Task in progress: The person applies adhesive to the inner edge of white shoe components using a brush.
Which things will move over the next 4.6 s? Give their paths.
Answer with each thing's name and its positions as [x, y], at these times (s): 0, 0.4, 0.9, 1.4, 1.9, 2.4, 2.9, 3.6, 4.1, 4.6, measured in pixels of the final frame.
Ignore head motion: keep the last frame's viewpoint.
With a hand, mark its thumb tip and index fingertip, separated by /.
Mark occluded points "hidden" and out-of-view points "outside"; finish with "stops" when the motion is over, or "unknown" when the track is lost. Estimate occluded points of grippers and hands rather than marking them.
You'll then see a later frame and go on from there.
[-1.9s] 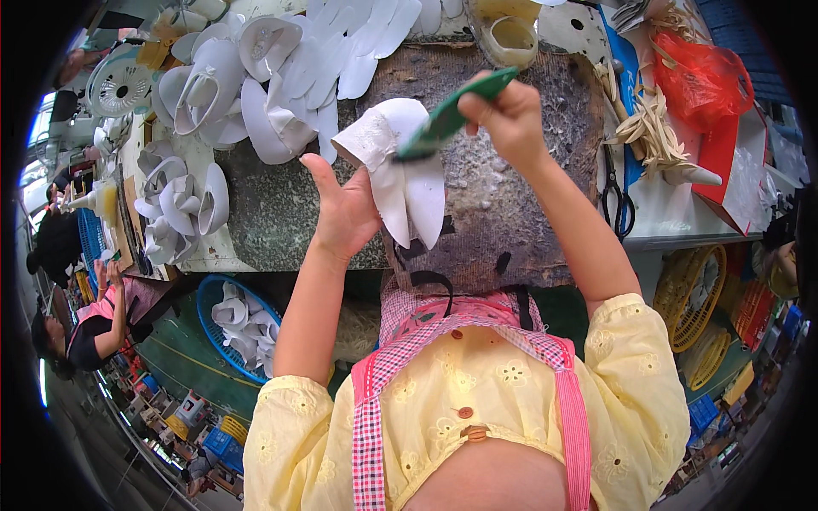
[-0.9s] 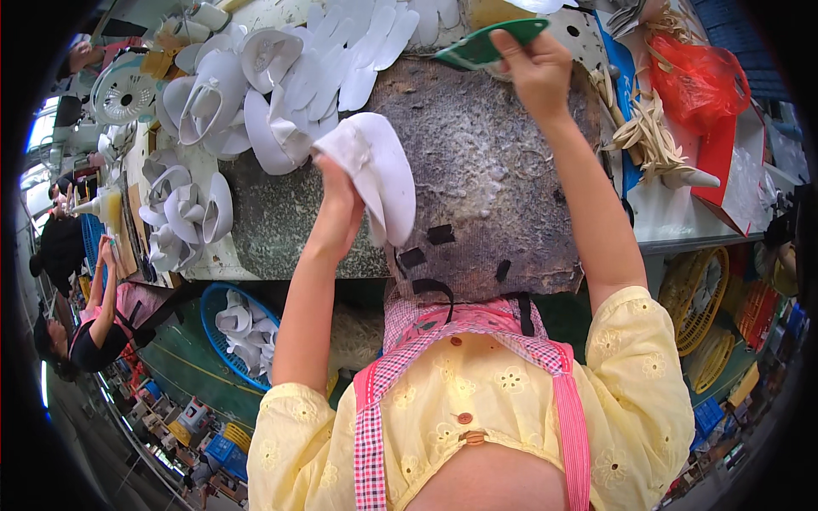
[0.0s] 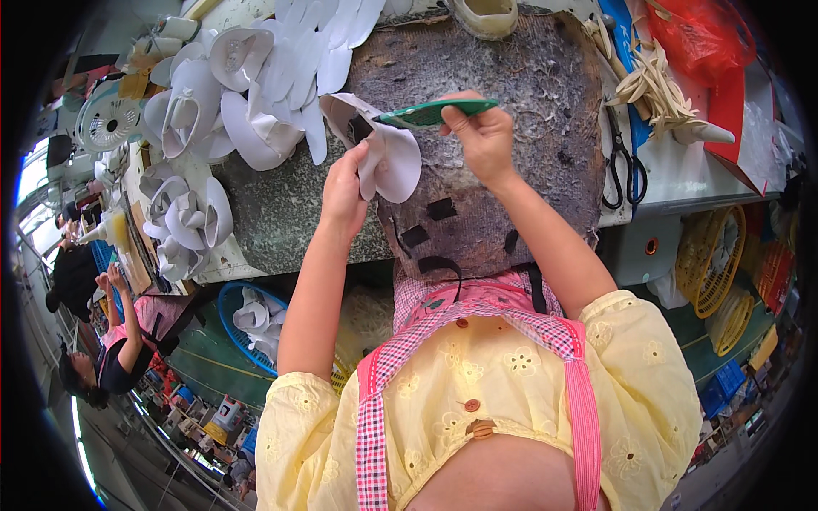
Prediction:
green glue brush: [435, 114] [396, 141] [414, 127] [397, 126] [461, 78] [437, 190] [462, 183] [454, 164] outside outside
white shoe upper: [378, 147] [372, 147] [154, 245] [174, 262] stops
white shoe upper: [217, 213] [217, 213] [217, 213] [217, 214] [330, 184] [377, 163] [407, 173] [403, 159] [360, 136] [395, 143]
left hand: [360, 143]/[379, 140] [340, 140]/[361, 132] [128, 250]/[135, 236] [228, 221]/[220, 222] [329, 228]/[327, 197] [367, 214]/[379, 177] [386, 174]/[408, 165] [390, 166]/[379, 166] [377, 152]/[365, 143] [386, 136]/[396, 136]
right hand: [438, 115]/[437, 109] [414, 160]/[408, 150] [425, 108]/[425, 110] [406, 109]/[406, 110] [476, 57]/[474, 64] [429, 174]/[416, 162] [451, 156]/[436, 152] [450, 134]/[431, 132] outside outside

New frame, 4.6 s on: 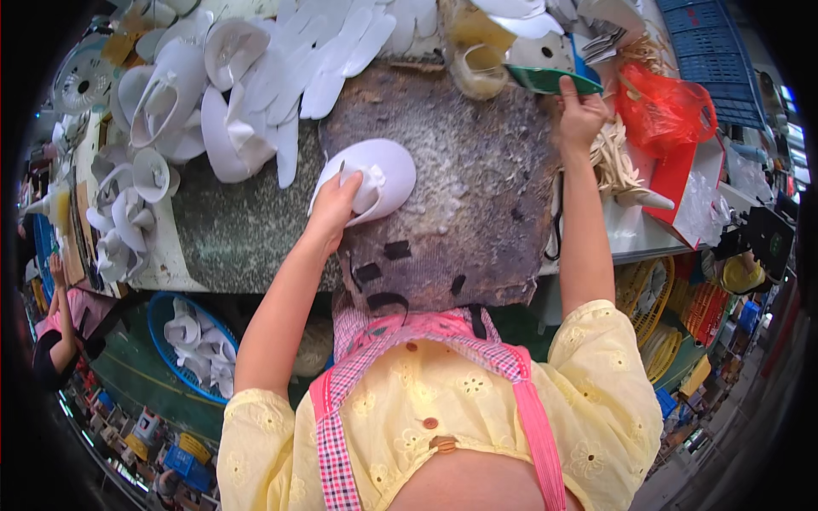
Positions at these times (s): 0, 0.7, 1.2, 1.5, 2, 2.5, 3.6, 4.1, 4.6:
green glue brush: [552, 80] [423, 174] [433, 163] [400, 184] [410, 186] [504, 66] [470, 159] [432, 202] [401, 228]
white shoe upper: [368, 180] [364, 181] [385, 187] [383, 178] [353, 184] [344, 188] [353, 163] [330, 176] [329, 196]
left hand: [363, 173]/[370, 173] [360, 187]/[368, 175] [352, 182]/[374, 175] [289, 160]/[376, 159] [256, 174]/[354, 153] [333, 177]/[334, 178] [378, 195]/[369, 153] [371, 199]/[366, 167] [363, 220]/[352, 192]
right hand: [550, 76]/[549, 77] [422, 168]/[417, 164] [444, 165]/[442, 156] [408, 194]/[403, 182] [405, 192]/[399, 184] [502, 66]/[509, 64] [494, 154]/[489, 148] [445, 173]/[428, 169] [406, 208]/[400, 208]

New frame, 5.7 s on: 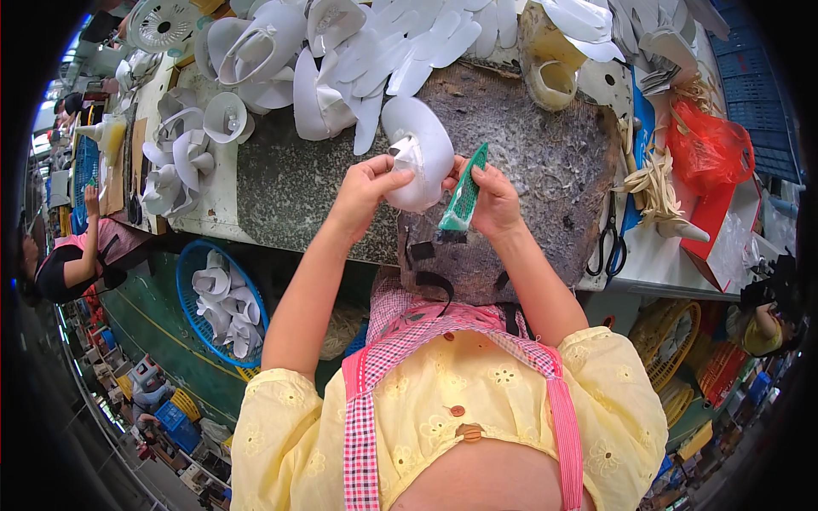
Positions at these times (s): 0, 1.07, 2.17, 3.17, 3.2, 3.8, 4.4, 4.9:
green glue brush: [464, 194] [460, 142] [443, 190] [557, 125] [548, 126] [511, 117] [534, 138] [536, 153]
white shoe upper: [417, 153] [406, 146] [398, 158] [423, 155] [426, 161] [422, 150] [409, 138] [398, 141]
left hand: [406, 169]/[410, 160] [339, 125]/[411, 139] [322, 133]/[416, 136] [432, 177]/[423, 153] [433, 178]/[425, 152] [425, 177]/[424, 142] [406, 178]/[409, 137] [391, 191]/[399, 153]
right hand: [473, 168]/[454, 158] [475, 138]/[475, 131] [447, 188]/[442, 179] [587, 118]/[582, 115] [578, 119]/[572, 116] [542, 117]/[536, 110] [550, 128]/[545, 122] [554, 141]/[539, 135]

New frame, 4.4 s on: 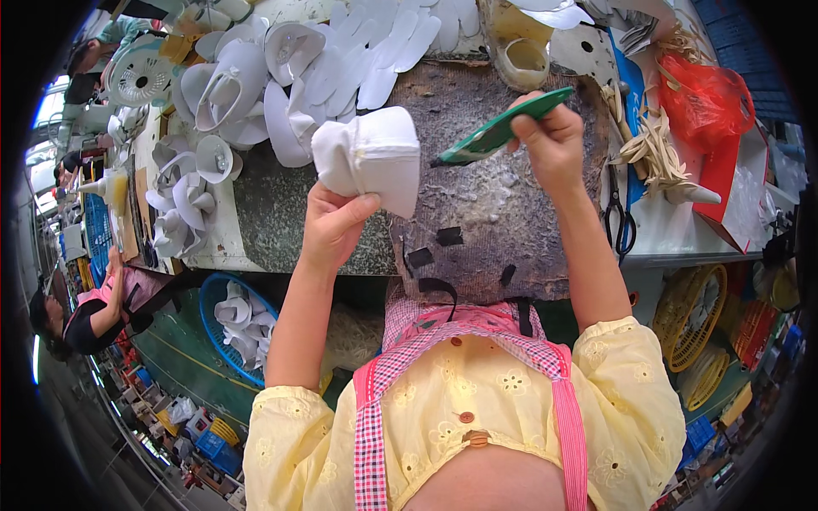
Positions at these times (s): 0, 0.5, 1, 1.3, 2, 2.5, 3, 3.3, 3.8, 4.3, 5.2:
green glue brush: [498, 130] [496, 149] [479, 138] [451, 221] [454, 212] [550, 55] [484, 168] [436, 196] [435, 208] [445, 203] [461, 129]
white shoe upper: [371, 158] [359, 164] [380, 174] [373, 175] [376, 157] [385, 159] [407, 147] [408, 143] [406, 170] [420, 173] [409, 169]
left hand: [374, 199]/[372, 157] [361, 215]/[362, 176] [346, 175]/[376, 149] [284, 158]/[373, 137] [281, 149]/[374, 125] [404, 170]/[392, 165] [406, 149]/[395, 157] [404, 140]/[399, 153] [405, 173]/[404, 157] [414, 168]/[412, 159] [420, 193]/[419, 151]
right hand: [513, 116]/[507, 111] [512, 132]/[495, 129] [503, 134]/[490, 131] [458, 195]/[451, 188] [462, 198]/[456, 190] [559, 49]/[563, 45] [497, 146]/[480, 135] [444, 176]/[432, 173] [438, 193]/[432, 193] [448, 191]/[441, 187] [466, 117]/[466, 117]

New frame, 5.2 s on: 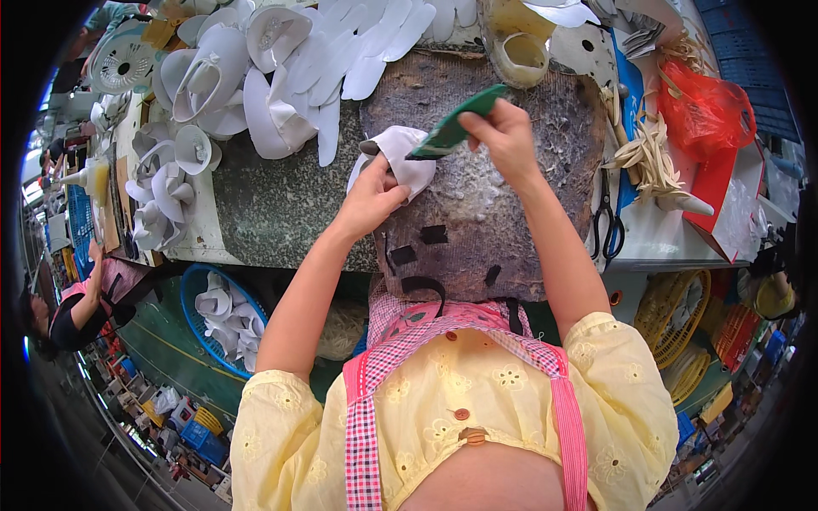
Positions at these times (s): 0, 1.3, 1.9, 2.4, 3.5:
green glue brush: [455, 125] [484, 137] [463, 123] [446, 160] [422, 147]
white shoe upper: [396, 164] [405, 154] [419, 147] [414, 135] [341, 143]
left hand: [407, 190]/[408, 145] [401, 170]/[404, 152] [391, 107]/[412, 115] [373, 103]/[406, 107] [281, 145]/[319, 124]
right hand: [461, 113]/[461, 113] [493, 132]/[491, 132] [465, 131]/[464, 120] [457, 160]/[450, 153] [434, 147]/[425, 143]

